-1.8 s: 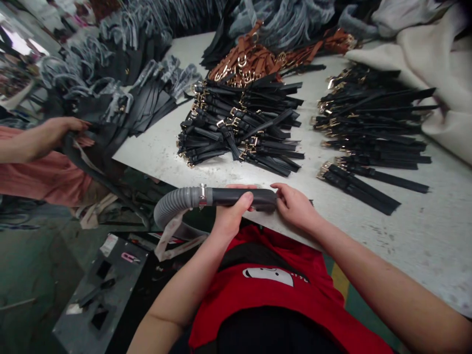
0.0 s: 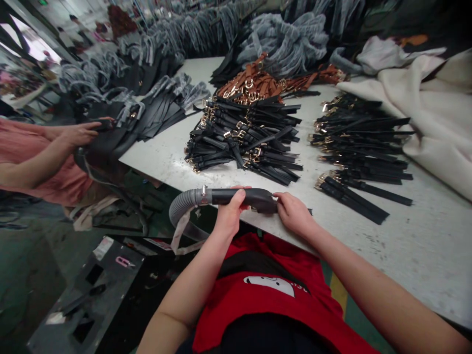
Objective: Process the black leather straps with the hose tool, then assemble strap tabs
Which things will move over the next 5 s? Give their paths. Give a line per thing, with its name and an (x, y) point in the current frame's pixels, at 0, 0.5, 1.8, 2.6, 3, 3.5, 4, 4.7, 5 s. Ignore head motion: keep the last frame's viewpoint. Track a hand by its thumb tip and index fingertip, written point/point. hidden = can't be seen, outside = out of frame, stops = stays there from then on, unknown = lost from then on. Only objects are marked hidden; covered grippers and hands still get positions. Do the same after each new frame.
black nozzle with gray hose: (220, 197) (189, 219) (220, 206) (188, 214) (180, 214) (194, 208) (218, 195) (233, 188) (226, 187)
black strap with gold buckle: (282, 206) (284, 216) (287, 216) (341, 207) (353, 211) stops
left hand: (255, 187)/(255, 184) (230, 207)/(231, 202) (266, 205)/(263, 201) (221, 199)/(225, 196) (213, 199)/(218, 196) (229, 196)/(233, 193) (265, 189)/(261, 185) (278, 187)/(273, 183) (274, 186)/(270, 183)
right hand: (294, 199)/(287, 192) (291, 214)/(294, 211) (299, 209)/(294, 203) (342, 197)/(347, 187) (277, 172)/(274, 165) (287, 202)/(285, 195) (298, 198)/(293, 191) stops

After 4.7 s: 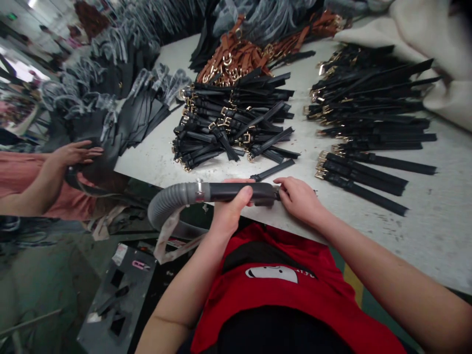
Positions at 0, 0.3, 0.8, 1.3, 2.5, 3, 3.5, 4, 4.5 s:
black nozzle with gray hose: (214, 192) (205, 192) (196, 202) (196, 205) (217, 198) (209, 189) (173, 209) (185, 229) (208, 223)
black strap with gold buckle: (285, 194) (283, 196) (280, 201) (280, 200) (287, 195) (285, 196) (282, 196) (287, 214) (291, 214)
left hand: (263, 184)/(260, 179) (258, 183)/(256, 179) (238, 189)/(238, 185) (237, 191)/(239, 186) (260, 187)/(260, 181) (260, 175)/(261, 173) (213, 189)/(218, 184) (226, 215)/(228, 208) (260, 213)/(258, 204)
right hand: (296, 187)/(288, 179) (296, 186)/(289, 180) (287, 196)/(284, 192) (288, 199)/(286, 197) (300, 189)/(290, 180) (300, 188)/(290, 178) (296, 191)/(294, 184) (298, 212)/(298, 205) (304, 208)/(299, 200)

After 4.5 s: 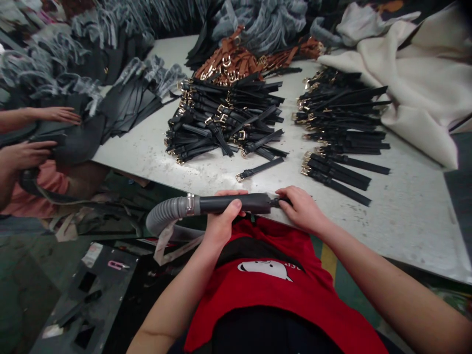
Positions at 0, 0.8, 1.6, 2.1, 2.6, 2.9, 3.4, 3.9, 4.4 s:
black nozzle with gray hose: (207, 205) (200, 198) (202, 205) (186, 204) (170, 205) (180, 201) (191, 200) (197, 198) (175, 215)
black strap with gold buckle: (284, 203) (285, 197) (286, 198) (329, 170) (338, 166) stops
black strap with gold buckle: (260, 168) (260, 168) (260, 168) (260, 168) (259, 171) (276, 191) (279, 188) (281, 189) (282, 192)
left hand: (260, 194)/(256, 189) (240, 190)/(238, 186) (245, 193)/(244, 188) (222, 188)/(224, 184) (204, 188)/(208, 184) (217, 186)/(219, 180) (229, 188)/(228, 185) (237, 187)/(236, 183) (215, 201)/(217, 195)
right hand: (296, 196)/(291, 190) (299, 194)/(293, 190) (294, 195)/(293, 190) (341, 165)/(339, 160) (274, 168)/(270, 164) (287, 187)/(284, 184) (289, 184)/(288, 182) (290, 186)/(288, 183) (279, 186)/(276, 183)

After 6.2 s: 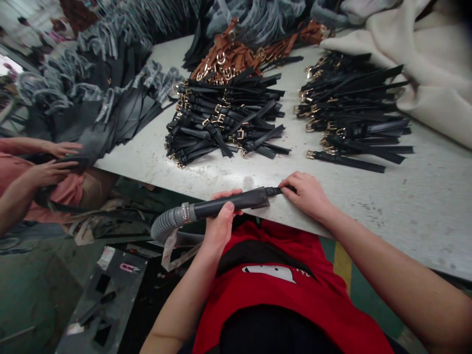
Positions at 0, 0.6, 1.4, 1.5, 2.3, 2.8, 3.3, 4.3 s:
black nozzle with gray hose: (204, 208) (235, 192) (217, 190) (199, 195) (184, 220) (209, 207) (225, 199) (233, 199)
black strap with gold buckle: (288, 189) (294, 185) (289, 186) (286, 185) (289, 204) (294, 201) (296, 198) (300, 197)
left hand: (250, 196)/(245, 190) (283, 187)/(273, 179) (270, 186)/(263, 180) (249, 186)/(244, 181) (226, 206)/(227, 200) (259, 196)/(255, 190) (272, 195)/(266, 188) (286, 197)/(279, 188)
right hand: (299, 183)/(295, 183) (304, 178)/(297, 171) (304, 177)/(296, 172) (304, 178)/(296, 174) (301, 201)/(299, 197) (304, 195)/(297, 183) (308, 191)/(299, 180) (315, 188)/(304, 175)

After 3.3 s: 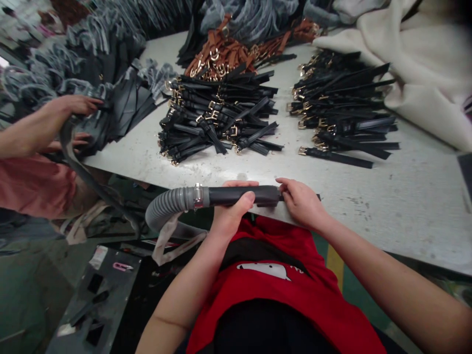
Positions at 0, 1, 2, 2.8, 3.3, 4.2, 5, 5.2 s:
black nozzle with gray hose: (215, 196) (223, 196) (175, 227) (224, 201) (212, 198) (206, 225) (206, 216) (191, 215)
black strap with gold buckle: (288, 195) (291, 193) (287, 199) (294, 197) (290, 198) (295, 214) (294, 210) (291, 209)
left hand: (261, 191)/(256, 184) (274, 192)/(268, 184) (218, 216)/(221, 208) (267, 197)/(263, 188) (269, 191)/(264, 185) (263, 218)/(258, 205) (254, 208)/(251, 199) (235, 201)/(236, 194)
right hand: (299, 188)/(290, 177) (306, 185)/(295, 173) (292, 193)/(287, 187) (303, 193)/(294, 188) (305, 190)/(296, 180) (304, 213)/(302, 209) (308, 209)/(304, 207) (311, 209)/(305, 206)

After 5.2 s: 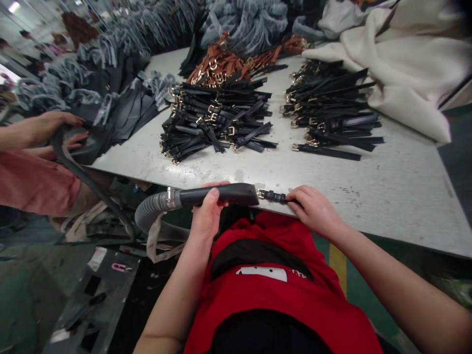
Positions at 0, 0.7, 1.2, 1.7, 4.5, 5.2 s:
black nozzle with gray hose: (192, 197) (230, 191) (207, 183) (204, 189) hidden hidden
black strap with gold buckle: (288, 200) (300, 199) (292, 197) (291, 199) (328, 152) hidden
stack of black buckled straps: (330, 107) (330, 107) (330, 107) (330, 107) (330, 107) (317, 87)
left hand: (234, 185)/(234, 181) (272, 191)/(268, 183) (247, 176)/(247, 173) (254, 181)/(252, 177) unknown
right hand: (306, 198)/(301, 196) (307, 197)/(301, 192) (307, 196)/(300, 191) (307, 196)/(302, 191) (345, 160)/(348, 125) (316, 106)/(323, 82)

